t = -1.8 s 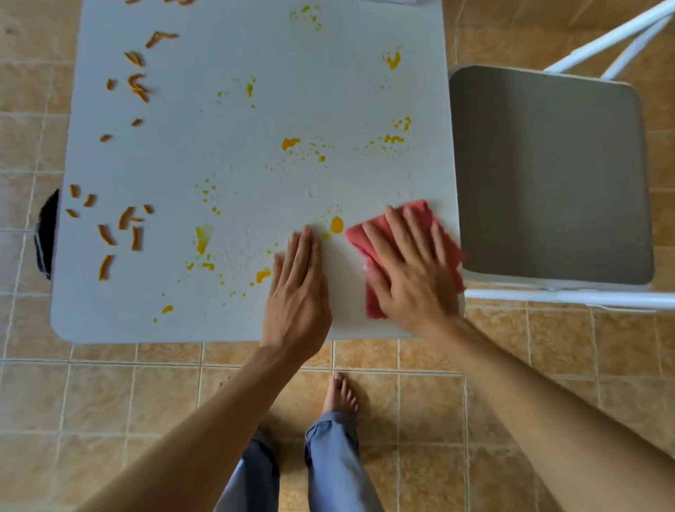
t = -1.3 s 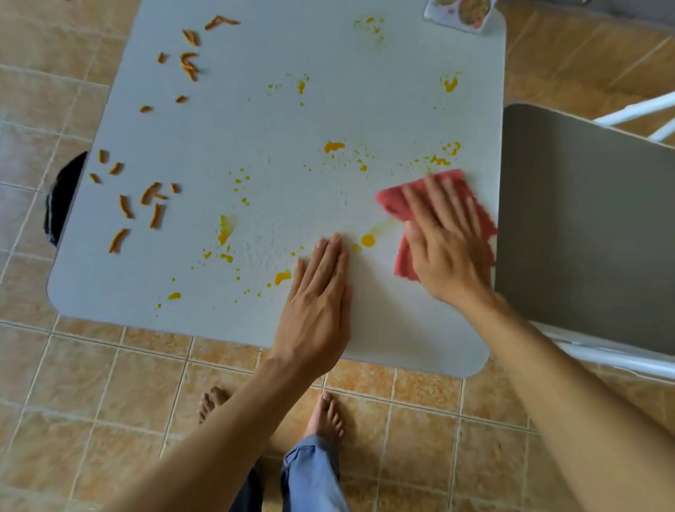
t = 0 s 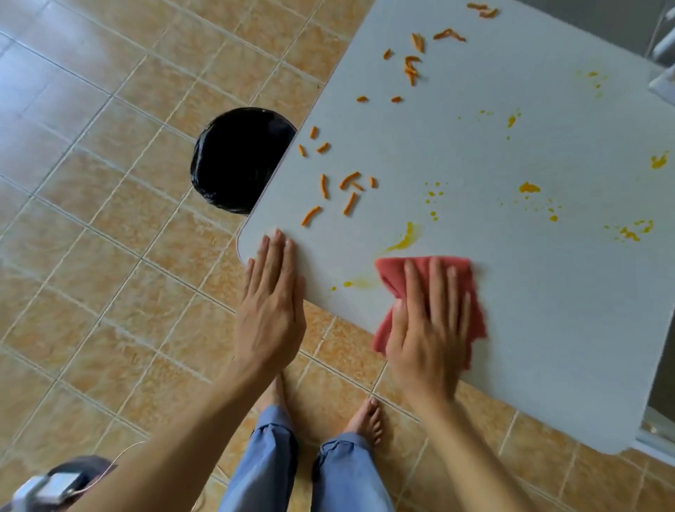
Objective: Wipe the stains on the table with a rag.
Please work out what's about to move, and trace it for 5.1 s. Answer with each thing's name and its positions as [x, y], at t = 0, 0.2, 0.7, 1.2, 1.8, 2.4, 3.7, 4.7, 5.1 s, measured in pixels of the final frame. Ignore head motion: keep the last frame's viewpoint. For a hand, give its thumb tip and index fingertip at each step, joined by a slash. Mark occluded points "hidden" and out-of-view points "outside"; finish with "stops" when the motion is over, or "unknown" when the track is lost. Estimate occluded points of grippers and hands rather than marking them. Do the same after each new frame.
red rag: [429, 304] [353, 293] [393, 234] [436, 182] [591, 248] [622, 247] [660, 158] [614, 168] [587, 80]
left hand: [296, 278]/[284, 242] [291, 283]/[282, 243] [287, 286]/[282, 243] [362, 236]/[356, 195] [478, 182]/[464, 148] [482, 186]/[464, 149] stops
right hand: [407, 302]/[420, 267] [322, 306]/[323, 265] [367, 239]/[384, 202] [410, 176]/[430, 145] [580, 239]/[612, 226] [605, 245]/[613, 215] [668, 145]/outside [600, 170]/[612, 139] [584, 70]/[596, 48]

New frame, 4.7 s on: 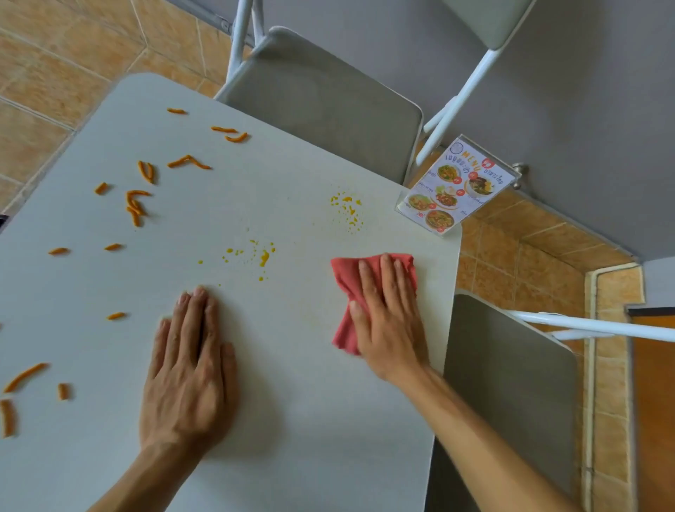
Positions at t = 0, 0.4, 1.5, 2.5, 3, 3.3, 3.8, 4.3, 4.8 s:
red rag: [372, 296] [344, 204] [290, 235] [352, 353] [383, 326] [398, 332] [330, 366] [204, 373] [130, 399]
left hand: [220, 348]/[199, 305] [220, 347]/[202, 304] [194, 366]/[177, 317] [168, 389]/[147, 342] [170, 385]/[147, 339] [163, 389]/[141, 343] [87, 424]/[75, 371] outside outside
right hand: [357, 302]/[368, 266] [334, 199]/[348, 174] [284, 238]/[288, 207] [338, 352]/[368, 334] [364, 328]/[383, 301] [386, 328]/[410, 307] [306, 366]/[341, 348] [177, 381]/[213, 345] [114, 416]/[136, 357]

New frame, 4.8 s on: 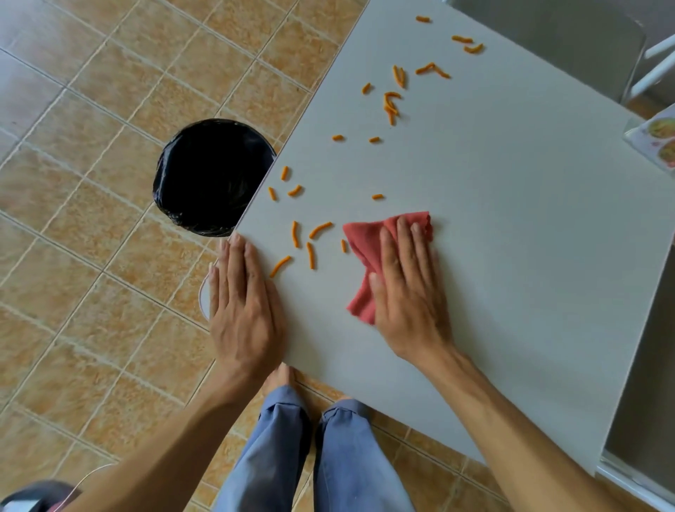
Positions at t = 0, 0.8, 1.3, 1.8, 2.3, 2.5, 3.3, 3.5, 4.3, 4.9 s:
red rag: [387, 262] [334, 241] [294, 271] [314, 248] [396, 176] [440, 184] [522, 64] [466, 43] [379, 44] [519, 117]
orange food scraps: [356, 148] [362, 157] [375, 139] [375, 139] [377, 139] [374, 140] [374, 140] [378, 131] [357, 159] [357, 159]
left hand: [262, 280]/[237, 245] [244, 294]/[234, 254] [257, 296]/[240, 254] [246, 304]/[235, 257] [289, 184]/[263, 150] [296, 175]/[267, 151] [299, 173]/[270, 152] [299, 173]/[269, 153] [295, 179]/[268, 156] [294, 177]/[267, 155]
right hand: [377, 271]/[391, 231] [321, 248]/[349, 219] [278, 282]/[291, 244] [305, 257]/[325, 221] [380, 182]/[415, 168] [427, 191]/[457, 173] [506, 64]/[527, 43] [454, 47]/[456, 15] [370, 55]/[362, 30] [513, 126]/[527, 107]

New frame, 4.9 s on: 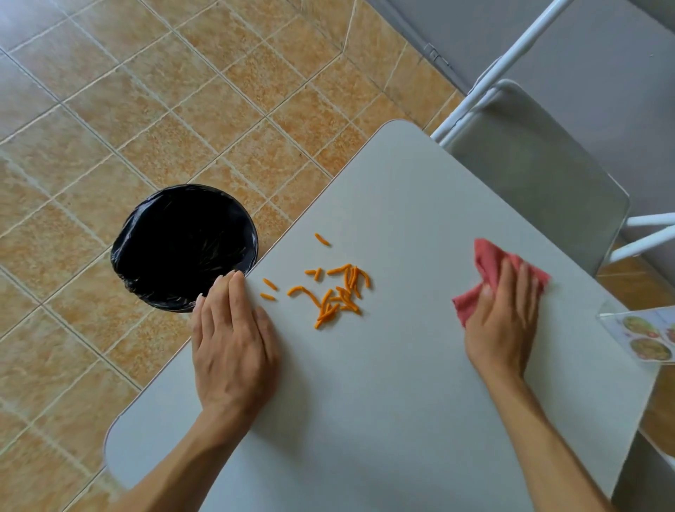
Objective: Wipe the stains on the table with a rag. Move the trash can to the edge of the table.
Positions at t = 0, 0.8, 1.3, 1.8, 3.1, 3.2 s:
red rag: [500, 281] [422, 366] [399, 361] stops
black lined trash can: [185, 247] [185, 247] [185, 247] [186, 242] [172, 201] [210, 219]
left hand: [253, 309]/[230, 276] [252, 310]/[231, 276] [131, 246]/[127, 210] [128, 230]/[135, 191] [101, 224]/[103, 146] [123, 234]/[128, 157]
right hand: [492, 289]/[510, 268] [399, 377]/[427, 341] [144, 235]/[173, 190] [219, 252]/[245, 234] [215, 208]/[242, 183] [300, 242]/[323, 217]

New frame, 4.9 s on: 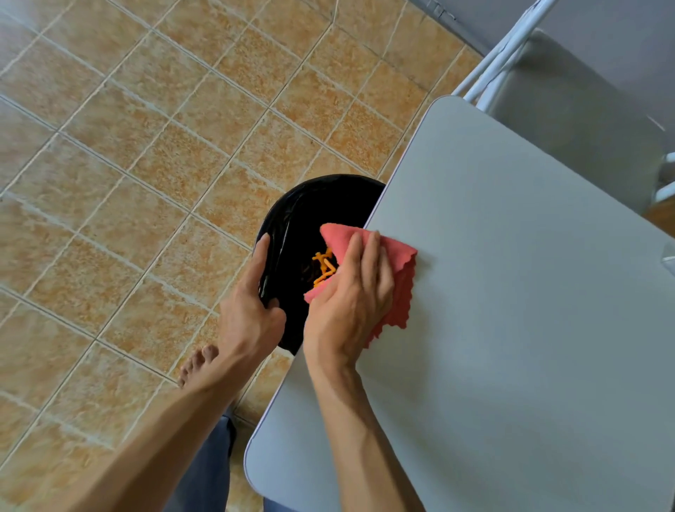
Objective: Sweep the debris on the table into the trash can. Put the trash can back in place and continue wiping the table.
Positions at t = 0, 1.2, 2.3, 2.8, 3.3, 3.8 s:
red rag: [366, 277] [436, 254] [436, 254] [436, 254] [450, 251] [424, 188]
black lined trash can: [325, 259] [233, 253] [213, 244] stops
orange food scraps: [325, 267] [216, 257] stops
left hand: [271, 309]/[270, 231] [163, 299]/[141, 228] [159, 278]/[145, 227] [203, 261]/[184, 215] [359, 264]/[371, 226] [381, 276]/[376, 234]
right hand: [347, 270]/[362, 238] [257, 250]/[277, 203] [264, 273]/[273, 230] [248, 241]/[258, 219] [411, 232]/[421, 211] [397, 193]/[391, 156]

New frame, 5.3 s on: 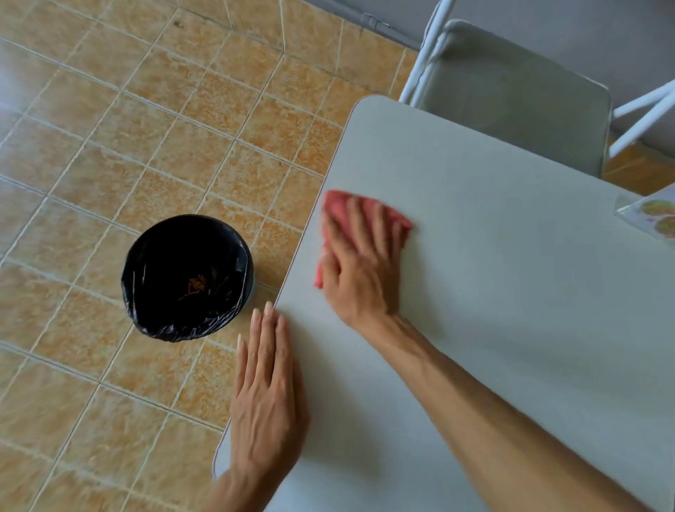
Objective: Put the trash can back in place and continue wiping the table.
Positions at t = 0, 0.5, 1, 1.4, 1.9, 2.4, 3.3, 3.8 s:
red rag: [362, 234] [307, 316] [347, 351] [306, 357] [360, 358] [435, 341] [640, 495] outside
left hand: [285, 367]/[274, 321] [279, 402]/[270, 353] [249, 441]/[237, 391] [240, 464]/[231, 411] [221, 469]/[210, 419] [254, 413]/[239, 364] [433, 447]/[416, 390] [532, 505]/[526, 446]
right hand: [327, 248]/[327, 213] [298, 331]/[277, 298] [332, 366]/[323, 327] [286, 368]/[290, 326] [334, 367]/[349, 328] [410, 347]/[425, 313] [629, 509]/[656, 473] outside

